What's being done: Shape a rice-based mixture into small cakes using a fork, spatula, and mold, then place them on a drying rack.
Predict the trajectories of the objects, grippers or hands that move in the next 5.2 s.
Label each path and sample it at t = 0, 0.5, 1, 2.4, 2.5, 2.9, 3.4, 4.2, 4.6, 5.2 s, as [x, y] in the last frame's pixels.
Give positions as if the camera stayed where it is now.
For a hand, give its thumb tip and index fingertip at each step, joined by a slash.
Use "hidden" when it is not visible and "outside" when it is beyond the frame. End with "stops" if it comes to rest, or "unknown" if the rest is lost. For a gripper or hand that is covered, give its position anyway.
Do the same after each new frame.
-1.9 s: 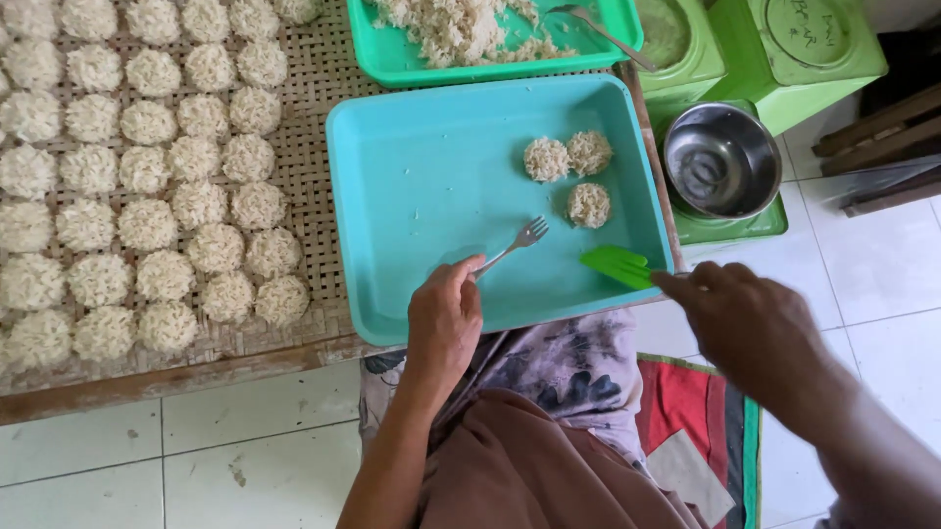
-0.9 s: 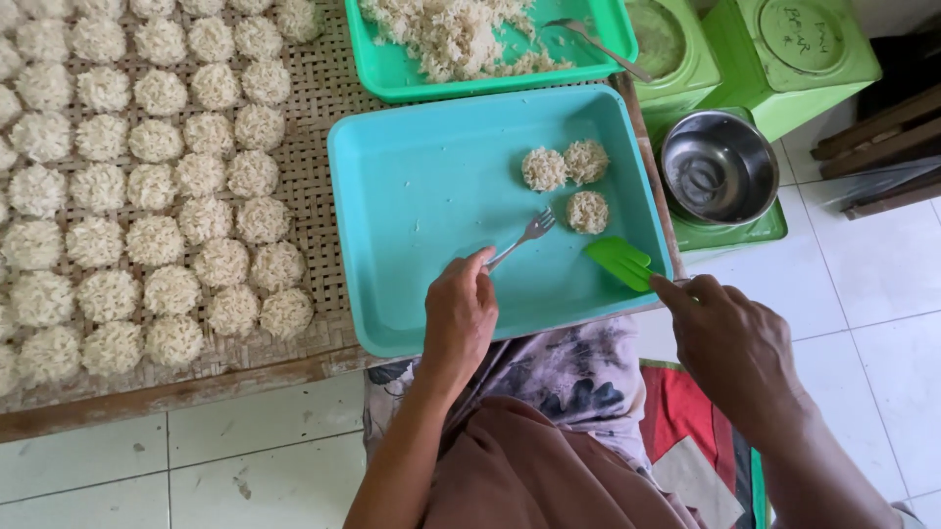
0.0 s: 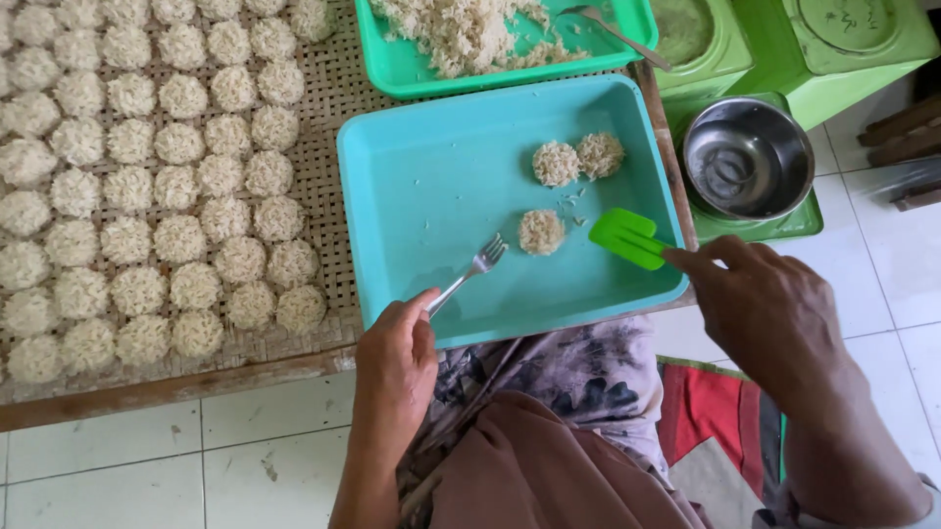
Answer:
metal fork: [465, 276] [463, 272] [495, 250] [477, 282] [476, 282] [465, 284] [450, 280] [438, 284] [464, 283] [455, 269]
green plastic spatula: [644, 245] [636, 221] [606, 234] [613, 224] [597, 241] [602, 245] [578, 234] [577, 262] [582, 248] [632, 225]
round rice cake: [541, 232] [541, 232] [538, 237] [539, 240] [540, 240] [529, 239] [524, 239] [517, 231] [514, 236] [524, 230]
left hand: [426, 326]/[433, 291] [425, 319]/[433, 287] [458, 302]/[465, 264] [443, 330]/[452, 296] [444, 330]/[451, 296] [432, 332]/[439, 298] [419, 325]/[425, 294] [408, 329]/[415, 297] [435, 321]/[441, 292] [425, 313]/[430, 281]
right hand: [708, 283]/[677, 255] [689, 260]/[675, 213] [678, 267]/[642, 243] [676, 267]/[653, 237] [659, 280]/[633, 250] [665, 284]/[641, 251] [636, 268]/[612, 241] [660, 289]/[624, 258] [657, 277]/[624, 247] [700, 245]/[683, 226]

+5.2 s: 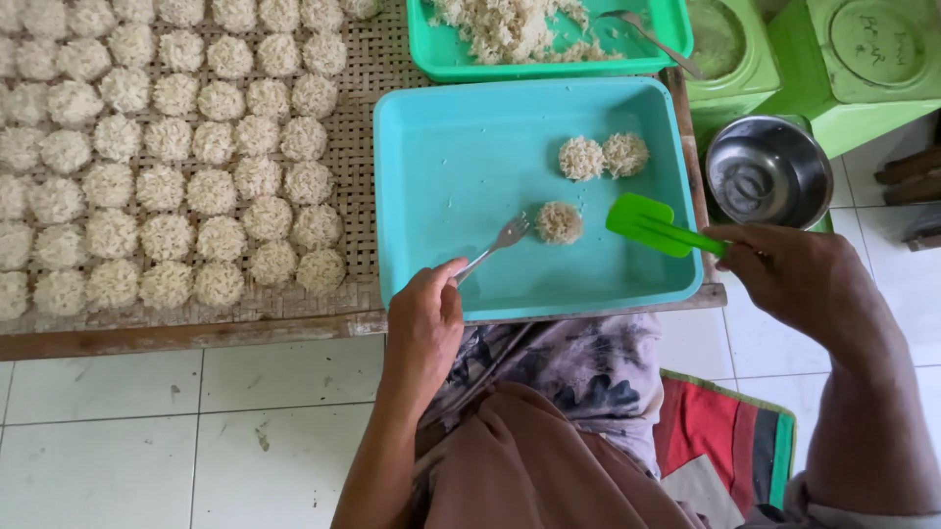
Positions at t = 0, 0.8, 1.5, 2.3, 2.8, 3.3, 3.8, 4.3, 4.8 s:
metal fork: [487, 253] [482, 249] [274, 50] [290, 9] [319, 24] [310, 26] [267, 42] [301, 169] [287, 182]
green plastic spatula: [665, 231] [598, 238] outside outside outside outside outside [349, 22] [342, 11]
round rice cake: [559, 222] [543, 219] [346, 8] [340, 12] [353, 28] stops
left hand: [453, 292]/[461, 262] [452, 283]/[461, 259] [259, 71]/[264, 50] [275, 20]/[291, 22] [309, 50]/[318, 58] [297, 43]/[307, 38] [248, 76]/[258, 55] [290, 217]/[290, 182] [274, 234]/[279, 200]
right hand: [732, 255]/[716, 235] [663, 244]/[640, 235] outside outside outside outside outside [388, 6]/[357, 1] outside

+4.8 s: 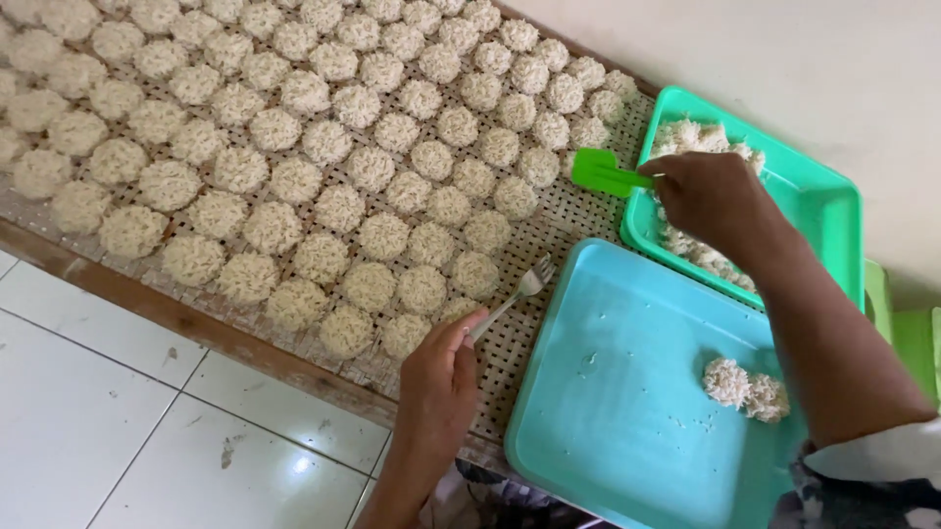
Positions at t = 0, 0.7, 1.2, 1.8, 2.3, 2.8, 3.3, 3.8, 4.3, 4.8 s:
metal fork: [506, 304] [508, 310] [507, 316] [561, 356] [580, 379] [608, 395] [610, 399] stops
green plastic spatula: [615, 176] [613, 161] [643, 181] [794, 456] [776, 468] [786, 503] [791, 487] [779, 448] [791, 422] [774, 395]
left hand: [468, 346]/[484, 313] [469, 350]/[488, 317] [470, 354]/[489, 322] [519, 396]/[531, 360] [531, 414]/[553, 382] [553, 424]/[587, 393] [555, 430]/[586, 398] stops
right hand: [668, 181]/[646, 173] [662, 156]/[633, 153] [684, 178]/[660, 177] [862, 519]/[841, 469] outside/[800, 502] outside outside/[807, 517] [784, 514]/[786, 473] [821, 485]/[805, 450] [832, 437]/[795, 407]

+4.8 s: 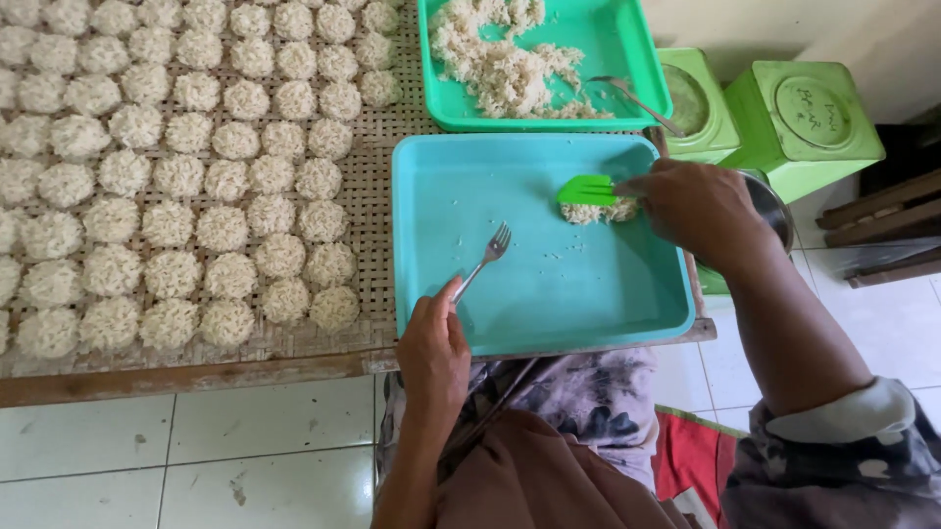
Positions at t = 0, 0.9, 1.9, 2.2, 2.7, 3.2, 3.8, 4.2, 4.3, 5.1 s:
metal fork: [476, 270] [477, 269] [479, 266] [480, 261] [474, 259] [454, 258] [463, 254] [455, 255] [460, 260] [410, 258]
green plastic spatula: [603, 191] [653, 244] [637, 216] [613, 263] [582, 223] [552, 245] [575, 233] [571, 234] [561, 235] [552, 194]
round rice cake: [579, 207] [583, 203] [582, 204] [573, 205] [570, 188] [512, 207] [503, 211] stops
left hand: [451, 318]/[457, 279] [449, 315]/[456, 278] [449, 316]/[457, 275] [447, 305]/[459, 272] [450, 299]/[455, 263] [438, 311]/[439, 270] [437, 293]/[446, 263] [436, 303]/[439, 269] [441, 304]/[442, 273] [396, 310]/[394, 274]
right hand: [651, 197]/[622, 191] [695, 286]/[676, 254] [676, 263]/[662, 230] [657, 305]/[639, 286] [612, 276]/[593, 242] [601, 283]/[580, 249] [626, 268]/[611, 251] [623, 267]/[605, 235] [611, 267]/[591, 235] [605, 228]/[582, 201]

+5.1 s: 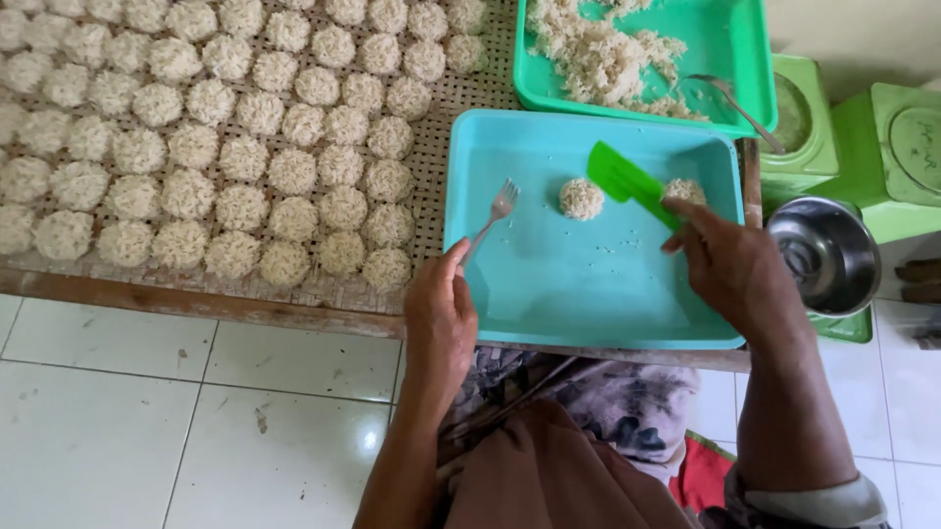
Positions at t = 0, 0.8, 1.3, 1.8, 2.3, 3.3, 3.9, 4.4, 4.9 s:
metal fork: [484, 231] [507, 238] [517, 238] [418, 139] [381, 120] [368, 133] [391, 147] [377, 161] [394, 172]
green plastic spatula: [641, 191] [680, 196] [625, 222] [548, 92] [483, 78] [482, 57] [450, 38] [418, 65] [415, 78]
round rice cake: [581, 198] [581, 198] [570, 207] [479, 82] [427, 85] [412, 87] [412, 87] [421, 96] [423, 98]
left hand: [460, 279]/[465, 243] [486, 279]/[490, 246] [493, 276]/[498, 249] [397, 190]/[401, 158] [365, 151]/[373, 130] [356, 165]/[359, 137] [377, 176]/[383, 154] [360, 204]/[365, 171] [371, 221]/[379, 187]
right hand: [692, 235]/[672, 204] [736, 219]/[708, 192] [682, 238]/[654, 216] [604, 100]/[573, 76] [526, 60]/[499, 62] [543, 24]/[506, 27] [510, 17]/[473, 16] [470, 37]/[440, 39] [426, 66]/[446, 73]

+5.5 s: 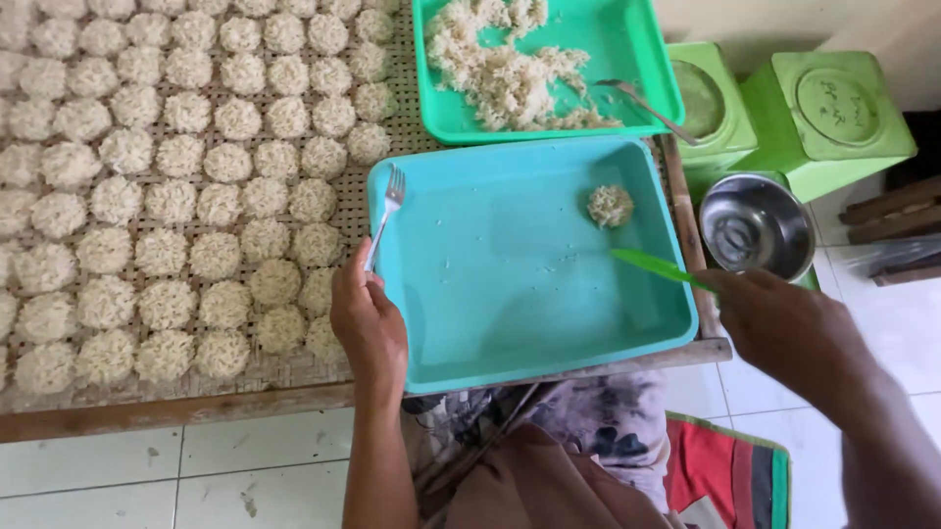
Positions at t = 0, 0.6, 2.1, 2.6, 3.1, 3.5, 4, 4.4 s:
metal fork: [381, 225] [437, 216] [449, 217] [452, 214] [477, 216] [477, 221] [474, 221] [470, 215]
green plastic spatula: [665, 269] [640, 230] [673, 196] [701, 191] [688, 237] [697, 194] [678, 206] [694, 289]
round rice cake: [609, 206] [628, 199] [648, 212] [658, 216] [670, 213] [659, 213] [661, 215] [665, 224]
left hand: [371, 286]/[368, 243] [407, 267]/[410, 221] [415, 257]/[425, 220] [422, 242]/[429, 215] [444, 266]/[455, 222] [442, 262]/[457, 225] [442, 264]/[454, 225] [447, 259]/[451, 219]
right hand: [731, 309]/[703, 274] [681, 283]/[659, 248] [724, 218]/[709, 223] [766, 258]/[745, 213] [721, 296]/[708, 256] [737, 235]/[722, 215] [737, 239]/[702, 219] [733, 340]/[721, 299]

